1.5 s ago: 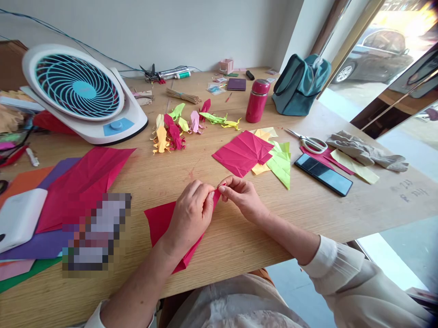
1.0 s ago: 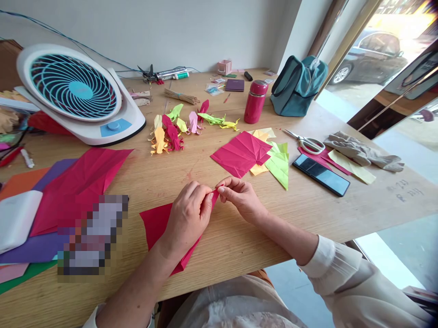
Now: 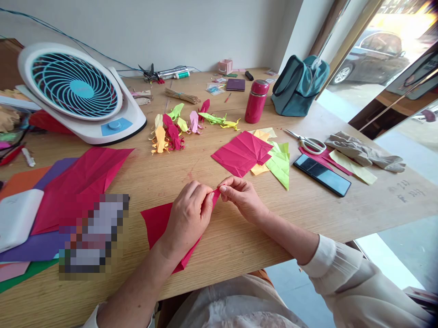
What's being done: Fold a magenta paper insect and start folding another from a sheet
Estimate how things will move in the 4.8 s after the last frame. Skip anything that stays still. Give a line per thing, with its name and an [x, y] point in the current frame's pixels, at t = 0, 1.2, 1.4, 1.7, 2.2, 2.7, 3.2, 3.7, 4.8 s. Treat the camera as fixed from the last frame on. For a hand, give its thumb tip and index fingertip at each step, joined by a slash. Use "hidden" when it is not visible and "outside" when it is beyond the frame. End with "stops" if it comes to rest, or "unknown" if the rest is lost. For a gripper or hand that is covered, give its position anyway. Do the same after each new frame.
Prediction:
creased magenta paper sheet: [168, 227] [168, 228] [169, 229] [184, 244] [195, 230] [196, 219] [199, 213] [199, 208] [197, 209]
left hand: [210, 194]/[213, 200] [209, 194]/[213, 200] [213, 193]/[214, 201] [213, 193]/[213, 203] [208, 193]/[207, 201] [203, 193]/[197, 199] [197, 196]/[190, 203] [191, 192]/[183, 202] [190, 192]/[183, 201]
right hand: [220, 188]/[222, 189] [219, 186]/[222, 192] [218, 188]/[223, 192] [217, 190]/[222, 194] [225, 181]/[228, 187] [231, 176]/[233, 182] [235, 173]/[238, 179] stops

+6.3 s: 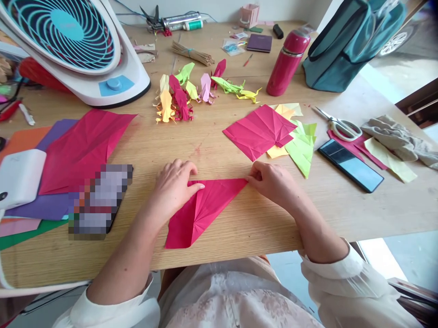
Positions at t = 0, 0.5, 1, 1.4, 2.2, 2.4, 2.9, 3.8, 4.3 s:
left hand: [200, 184]/[198, 177] [224, 196]/[224, 183] [225, 210]/[223, 183] [226, 213]/[223, 184] [227, 210]/[226, 183] [226, 208]/[228, 183] [225, 208]/[228, 184] [225, 209]/[230, 186] [230, 214]/[232, 186]
right hand: [251, 180]/[256, 181] [258, 176]/[256, 178] [254, 192]/[242, 183] [253, 192]/[242, 178] [253, 194]/[240, 181] [254, 197]/[241, 186] [253, 195]/[241, 185] [251, 194]/[246, 180] [252, 194]/[246, 180]

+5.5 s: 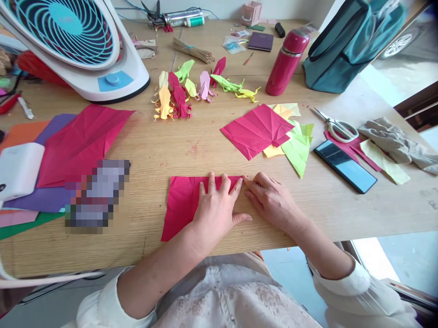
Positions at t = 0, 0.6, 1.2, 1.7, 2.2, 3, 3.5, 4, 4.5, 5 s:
right hand: [247, 191]/[242, 178] [253, 188]/[243, 182] [248, 189]/[243, 185] [248, 196]/[227, 181] [250, 197]/[228, 182] [239, 199]/[227, 183] [236, 216]/[228, 185] [235, 220]/[221, 196] [236, 219]/[221, 197] [236, 220]/[226, 187]

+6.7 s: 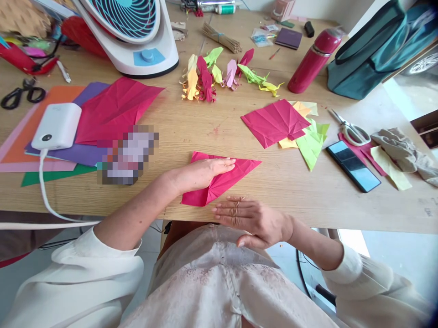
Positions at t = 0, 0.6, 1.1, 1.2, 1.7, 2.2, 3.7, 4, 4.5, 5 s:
creased magenta paper sheet: [215, 178] [214, 177] [215, 178] [215, 177] [214, 179] [218, 174] [218, 173] [218, 173] [210, 173] [216, 160]
left hand: [212, 170]/[237, 167] [218, 171]/[237, 167] [213, 171]/[236, 167] [215, 170]/[236, 167] [215, 169]/[236, 167] [233, 180]/[235, 167] [232, 130]/[226, 143] [215, 127]/[216, 142] [206, 147]/[202, 152] [209, 134]/[207, 130]
right hand: [238, 247]/[213, 218] [222, 237]/[208, 199] [214, 256]/[195, 225] [218, 222]/[208, 195] [207, 264]/[190, 229] [244, 187]/[238, 165] [236, 153]/[217, 132] [230, 158]/[213, 141] [225, 171]/[220, 156] [232, 162]/[234, 162]

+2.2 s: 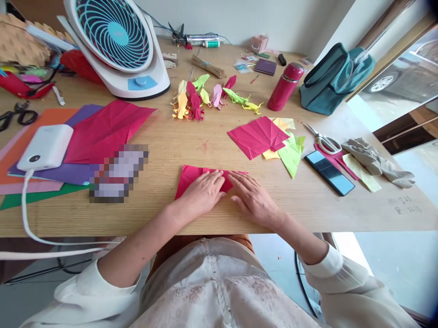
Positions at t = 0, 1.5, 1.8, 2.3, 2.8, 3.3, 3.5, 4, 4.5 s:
creased magenta paper sheet: [207, 186] [205, 185] [205, 185] [200, 186] [205, 173] [219, 164] [229, 161] [233, 187] [235, 193]
left hand: [222, 192]/[223, 179] [215, 146]/[211, 158] [202, 144]/[203, 156] [196, 161]/[191, 166] [197, 150]/[195, 146] [219, 174]/[231, 160] [210, 164]/[222, 158] [238, 167]/[220, 177] [234, 161]/[219, 170]
right hand: [231, 198]/[225, 177] [221, 166]/[203, 148] [216, 170]/[200, 156] [214, 183]/[208, 169] [220, 174]/[222, 174] [227, 156]/[226, 151] [239, 145]/[231, 145] [244, 148]/[241, 151] [237, 152]/[238, 156]

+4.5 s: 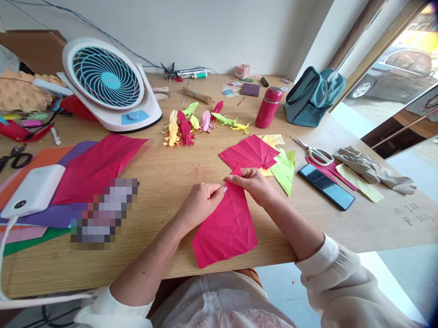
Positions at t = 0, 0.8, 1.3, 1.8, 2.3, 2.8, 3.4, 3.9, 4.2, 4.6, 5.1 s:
creased magenta paper sheet: [227, 225] [227, 230] [239, 207] [252, 191] [243, 193] [226, 213] [226, 218] [239, 197] [240, 190] [230, 164] [221, 184]
right hand: [225, 181]/[228, 183] [221, 186]/[226, 188] [240, 161]/[246, 169] [260, 148]/[261, 154] [251, 152]/[253, 159] [220, 190]/[223, 184] [241, 158]/[237, 163] [245, 158]/[247, 163] [253, 151]/[252, 156] [242, 168]/[239, 162] [231, 176]/[228, 176]

